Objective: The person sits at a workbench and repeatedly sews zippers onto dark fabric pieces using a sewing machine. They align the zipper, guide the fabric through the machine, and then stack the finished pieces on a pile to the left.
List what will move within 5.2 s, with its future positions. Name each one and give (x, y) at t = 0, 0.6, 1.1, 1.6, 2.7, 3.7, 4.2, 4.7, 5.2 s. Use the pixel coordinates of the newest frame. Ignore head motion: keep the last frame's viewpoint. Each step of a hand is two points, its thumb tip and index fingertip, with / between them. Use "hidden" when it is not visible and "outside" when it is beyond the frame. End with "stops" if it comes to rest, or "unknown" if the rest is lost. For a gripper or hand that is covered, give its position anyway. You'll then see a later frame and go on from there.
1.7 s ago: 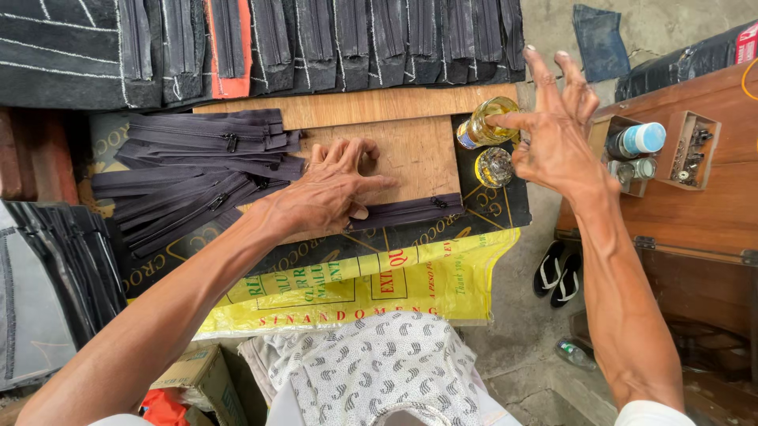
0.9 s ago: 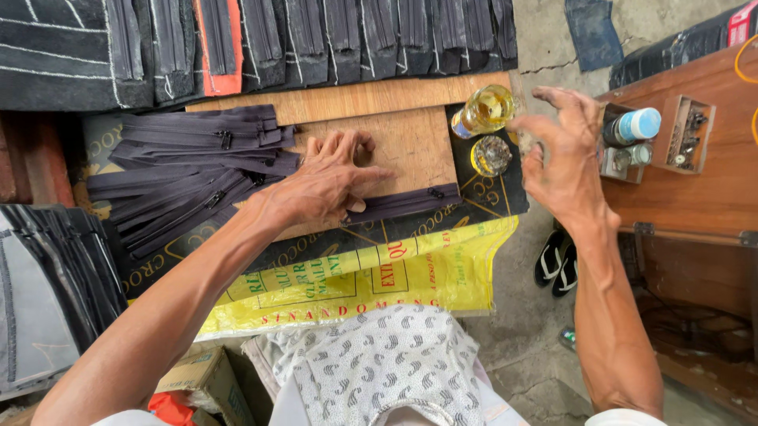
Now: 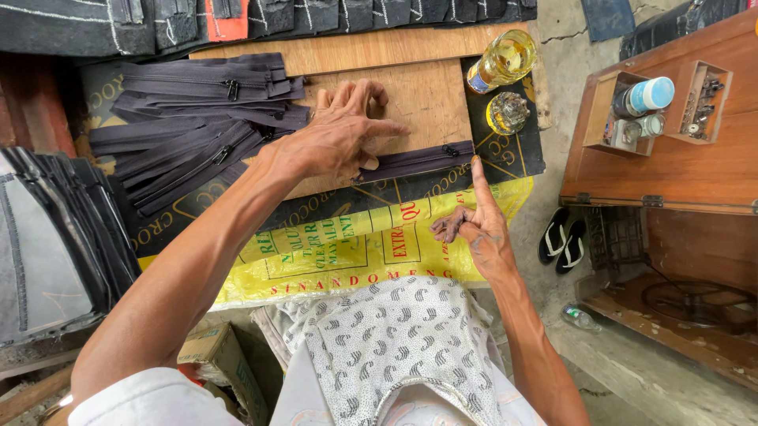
left hand: (370, 172)/(406, 134) (371, 174)/(405, 134) (367, 172)/(404, 134) (364, 170)/(401, 130) (356, 170)/(400, 129) (350, 173)/(396, 131) stops
right hand: (460, 227)/(477, 163) (449, 240)/(450, 164) (436, 239)/(439, 167) (414, 243)/(401, 178) (400, 239)/(365, 189) (396, 247)/(382, 181) (562, 86)/(528, 80) (532, 140)/(508, 138) (483, 182)/(465, 158)

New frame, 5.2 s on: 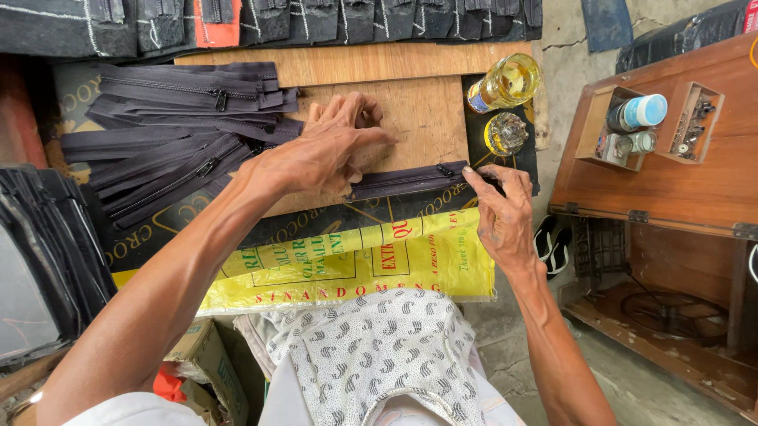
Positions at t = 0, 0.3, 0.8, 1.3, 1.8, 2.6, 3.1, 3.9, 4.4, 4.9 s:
left hand: (349, 183)/(392, 139) (348, 181)/(392, 139) (349, 184)/(391, 139) (350, 183)/(393, 138) (347, 181)/(394, 139) (347, 181)/(391, 139) (349, 182)/(392, 139) (348, 181)/(393, 143) (332, 183)/(394, 143) (336, 182)/(391, 143)
right hand: (483, 194)/(466, 170) (489, 202)/(469, 177) (475, 214)/(452, 182) (465, 219)/(445, 182) (567, 113)/(538, 107) (526, 174)/(515, 160) (437, 245)/(457, 180) (399, 261)/(391, 191) (384, 260)/(359, 197) (386, 257)/(356, 194)

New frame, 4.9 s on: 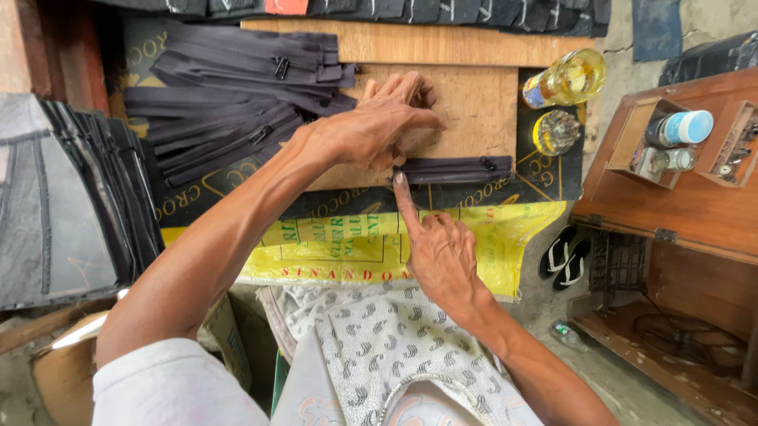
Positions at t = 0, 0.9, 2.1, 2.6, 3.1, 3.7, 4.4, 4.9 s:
dark gray zipper: (454, 170) (451, 163) (466, 161) (461, 164) stops
left hand: (381, 163)/(443, 130) (401, 161)/(402, 153) (398, 157)/(408, 136) (389, 177)/(430, 158) (402, 177)/(410, 170) (390, 179)/(447, 165) (391, 177)/(446, 175) (398, 179)/(447, 175)
right hand: (422, 243)/(403, 176) (489, 204)/(472, 167) (473, 158)/(552, 115) (469, 162)/(539, 122) (471, 163)/(539, 122) (507, 170)/(569, 136) (510, 170)/(577, 135) (514, 176)/(582, 138)

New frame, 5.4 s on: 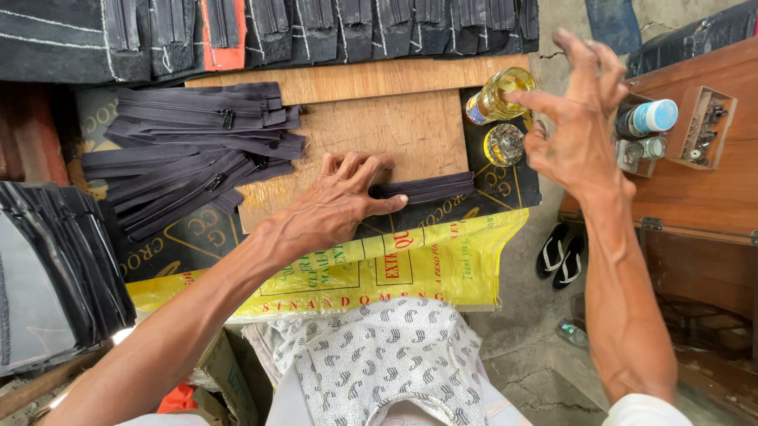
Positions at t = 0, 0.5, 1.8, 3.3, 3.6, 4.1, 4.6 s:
left hand: (360, 210)/(406, 200) (361, 209)/(407, 199) (365, 205)/(391, 144) (349, 171)/(351, 116) (349, 172)/(352, 118) (351, 176)/(359, 125) (356, 189)/(367, 131)
right hand: (545, 133)/(515, 108) (553, 116)/(525, 95) (460, 252)/(477, 182) (407, 270)/(380, 209) (406, 270)/(382, 207) (401, 270)/(379, 207) (398, 267)/(378, 207)

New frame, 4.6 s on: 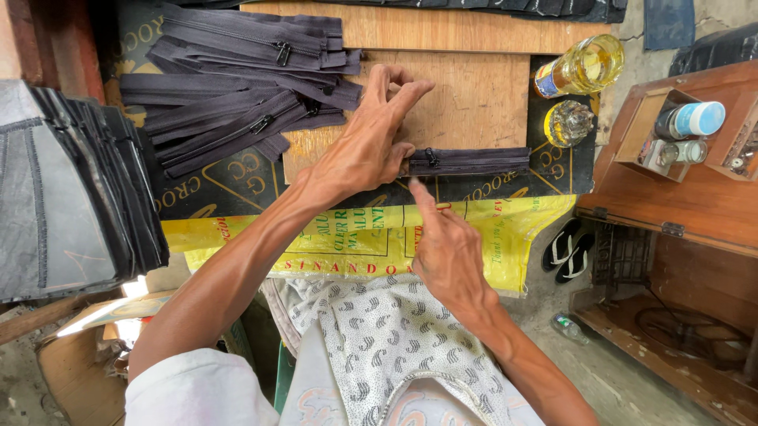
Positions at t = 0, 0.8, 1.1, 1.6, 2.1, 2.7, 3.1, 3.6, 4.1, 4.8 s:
right hand: (431, 236)/(423, 169) (430, 230)/(424, 168) (421, 234)/(427, 162) (572, 151)/(555, 132) (641, 101)/(611, 90) (537, 182)/(527, 157) (545, 187)/(534, 164) (540, 192)/(529, 165) (545, 198)/(536, 166) (529, 205)/(520, 164)

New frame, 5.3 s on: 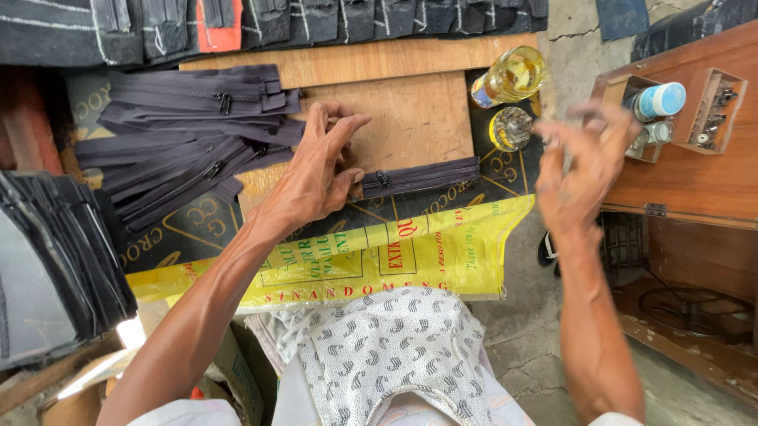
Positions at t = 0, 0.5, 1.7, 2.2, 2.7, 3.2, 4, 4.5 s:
left hand: (354, 174)/(366, 119) (354, 177)/(366, 121) (355, 179)/(365, 120) (354, 179)/(364, 120) (353, 179)/(364, 122) (352, 180)/(365, 143) (348, 187)/(348, 177) (346, 186)/(344, 174)
right hand: (545, 148)/(527, 138) (564, 91)/(541, 92) (422, 264)/(419, 189) (401, 265)/(386, 195) (391, 265)/(369, 200) (497, 216)/(478, 172) (390, 182)/(368, 136) (393, 191)/(357, 134)

